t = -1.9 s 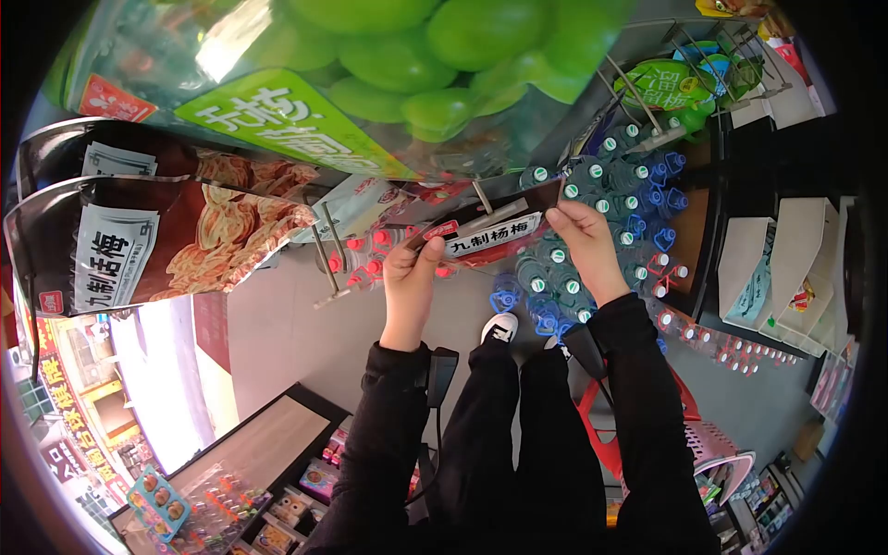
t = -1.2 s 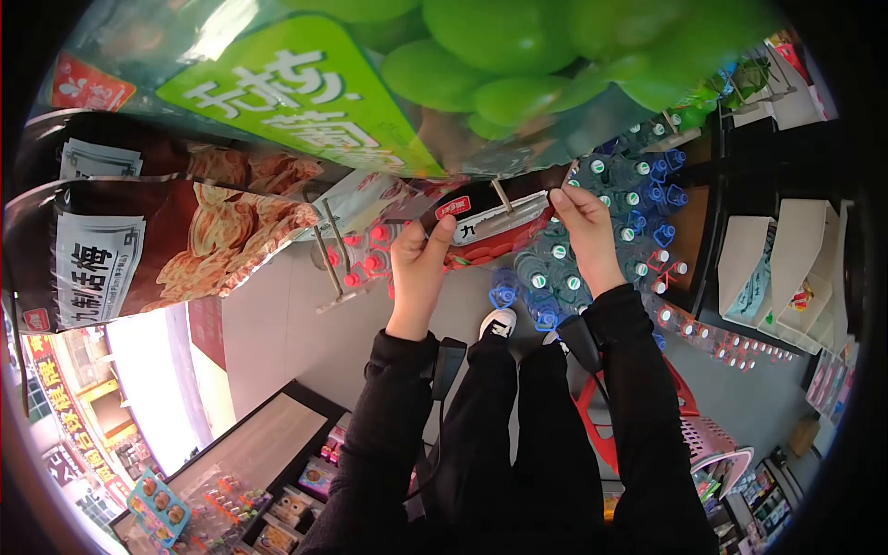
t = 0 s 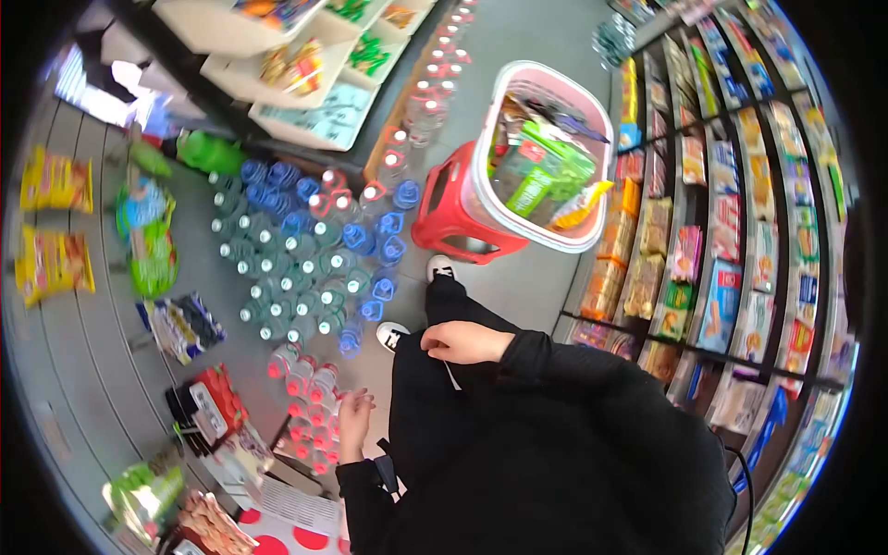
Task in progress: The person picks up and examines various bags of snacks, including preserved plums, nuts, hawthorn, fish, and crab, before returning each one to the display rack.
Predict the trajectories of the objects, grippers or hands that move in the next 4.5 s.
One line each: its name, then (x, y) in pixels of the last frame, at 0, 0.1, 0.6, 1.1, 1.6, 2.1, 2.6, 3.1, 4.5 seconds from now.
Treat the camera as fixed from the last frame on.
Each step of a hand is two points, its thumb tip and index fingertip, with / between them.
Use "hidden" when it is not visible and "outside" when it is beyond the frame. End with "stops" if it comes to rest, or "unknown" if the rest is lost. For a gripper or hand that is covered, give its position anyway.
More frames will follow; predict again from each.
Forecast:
small yellow snack bag: (580, 205) (580, 205) (599, 192) (597, 193) (615, 189) (567, 217) (290, 450) (236, 403) (99, 298)
left hand: (369, 398)/(366, 389) (370, 376)/(366, 367) (583, 203)/(574, 196) (617, 196)/(596, 199) (615, 196)/(608, 198) (588, 251)/(578, 227) (250, 500)/(249, 492) (185, 437)/(186, 434) (76, 322)/(79, 321)
right hand: (434, 353)/(427, 348) (459, 342)/(451, 335) (625, 197)/(621, 189) (621, 185)/(612, 171) (640, 177)/(635, 170) (652, 196)/(645, 181) (289, 452)/(272, 438) (209, 386)/(198, 374) (77, 267)/(79, 265)

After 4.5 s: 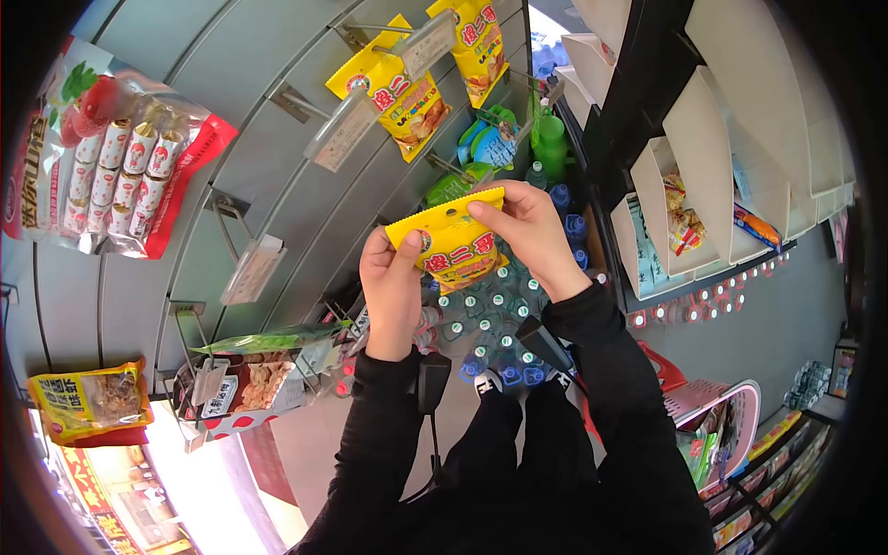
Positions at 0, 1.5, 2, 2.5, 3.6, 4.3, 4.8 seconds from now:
small yellow snack bag: (452, 241) (469, 158) (451, 105) (445, 93) (428, 104) stops
left hand: (413, 234)/(413, 232) (420, 138)/(420, 131) (386, 97)/(372, 90) (373, 85)/(377, 85) (391, 142)/(361, 126) (489, 450)/(489, 436) (549, 479)/(557, 464)
right hand: (475, 208)/(472, 200) (477, 102)/(476, 102) (450, 56)/(442, 48) (457, 48)/(444, 38) (477, 95)/(486, 76) (591, 439)/(590, 432) (615, 520)/(621, 511)

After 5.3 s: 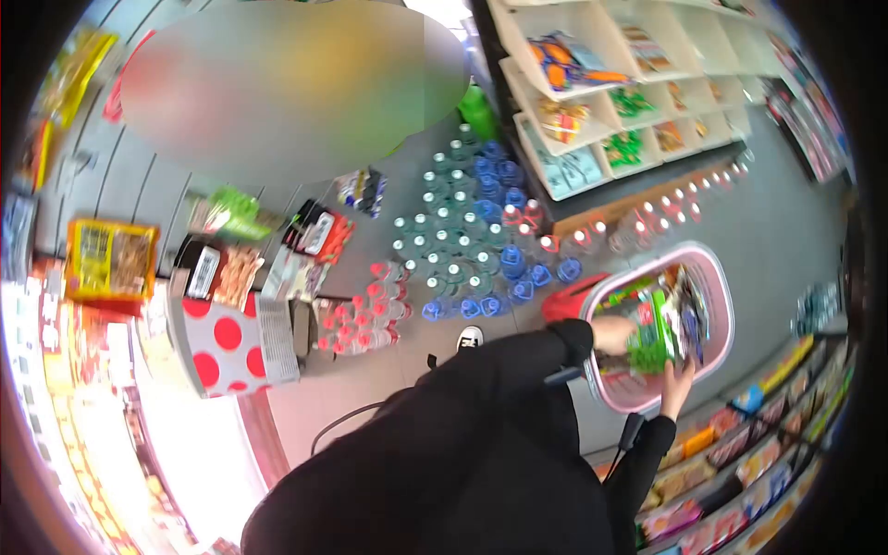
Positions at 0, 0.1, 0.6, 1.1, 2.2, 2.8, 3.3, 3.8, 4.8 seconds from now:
green seedless raisin bag: (647, 341) (646, 335) (643, 331) (625, 335) (257, 291) (252, 261) (266, 269) (258, 279) (227, 228)
left hand: (619, 349)/(629, 335) (624, 348)/(631, 336) (621, 343)/(623, 334) (608, 329)/(619, 297) (232, 297)/(236, 286) (224, 265)/(229, 257) (232, 280)/(237, 273) (226, 289)/(229, 281) (202, 236)/(206, 229)
right hand: (670, 363)/(690, 355) (671, 360)/(688, 351) (670, 356)/(685, 347) (643, 358)/(652, 353) (288, 283)/(289, 254) (275, 250)/(276, 242) (298, 256)/(297, 243) (292, 261)/(290, 249) (256, 216)/(259, 206)

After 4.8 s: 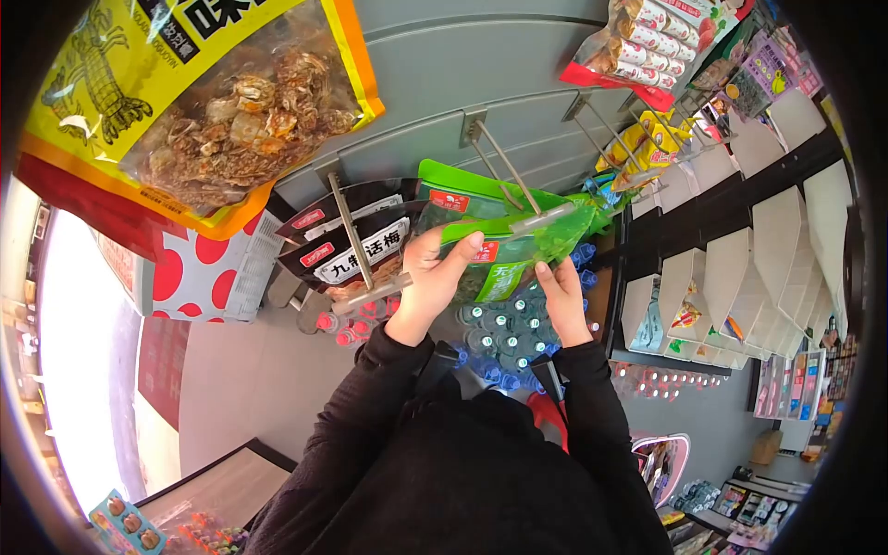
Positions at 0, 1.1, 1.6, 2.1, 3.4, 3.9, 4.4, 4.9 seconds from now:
green seedless raisin bag: (511, 253) (505, 248) (490, 227) stops
black and brown preserved plum bag: hidden hidden hidden (662, 484) (650, 483) (705, 495) (598, 493) (425, 407)
left hand: (478, 237)/(483, 226) (468, 227)/(474, 218) (459, 223)/(453, 205) (462, 293)/(434, 251) (640, 470)/(641, 464) (668, 476)/(684, 467) (559, 473)/(555, 454) (398, 396)/(396, 373)
right hand: (541, 263)/(539, 244) (533, 258)/(531, 238) (524, 241)/(524, 222) (572, 355)/(581, 339) (635, 485)/(636, 485) (699, 493)/(700, 489) (631, 467)/(646, 421) (467, 383)/(458, 367)

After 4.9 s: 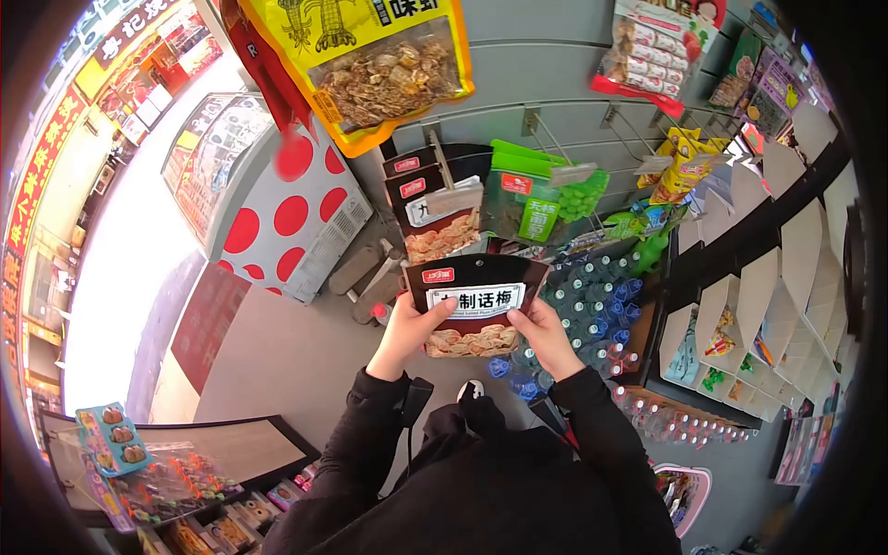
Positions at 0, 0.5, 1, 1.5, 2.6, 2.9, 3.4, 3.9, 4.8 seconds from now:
black and brown preserved plum bag: (475, 304) (440, 249) (439, 235) (441, 232) (454, 225) stops
blue and green round plum pouch: hidden hidden hidden hidden hidden hidden hidden (703, 508) (740, 452)
left hand: (453, 300)/(453, 285) (418, 220)/(419, 216) (419, 210)/(423, 207) (419, 206)/(421, 203) (406, 241)/(390, 218) (423, 301)/(420, 281) (646, 448)/(653, 436) (687, 513)/(689, 510) (747, 426)/(743, 437)
right hand: (511, 313)/(505, 301) (483, 259)/(477, 253) (484, 251)/(479, 242) (486, 246)/(480, 236) (498, 253)/(512, 228) (567, 336)/(565, 326) (659, 491)/(658, 485) (687, 526)/(690, 525) (731, 487)/(738, 478)

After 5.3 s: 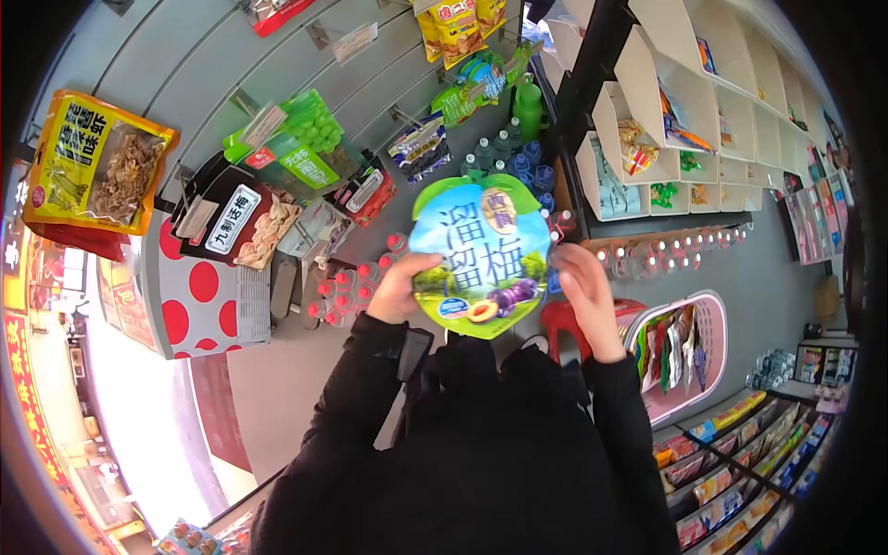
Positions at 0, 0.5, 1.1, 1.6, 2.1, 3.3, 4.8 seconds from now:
blue and green round plum pouch: (480, 255) (413, 259) (500, 229) (527, 184) (517, 123) (509, 93) (497, 91)
left hand: (438, 256)/(459, 241) (365, 270)/(384, 244) (461, 216)/(466, 210) (505, 170)/(505, 167) (506, 112)/(507, 113) (495, 84)/(496, 95) (493, 248)/(491, 246)
right hand: (561, 280)/(569, 249) (479, 262)/(471, 257) (550, 230)/(543, 232) (561, 185)/(557, 188) (543, 135)/(537, 136) (525, 107)/(520, 107) (551, 267)/(546, 267)

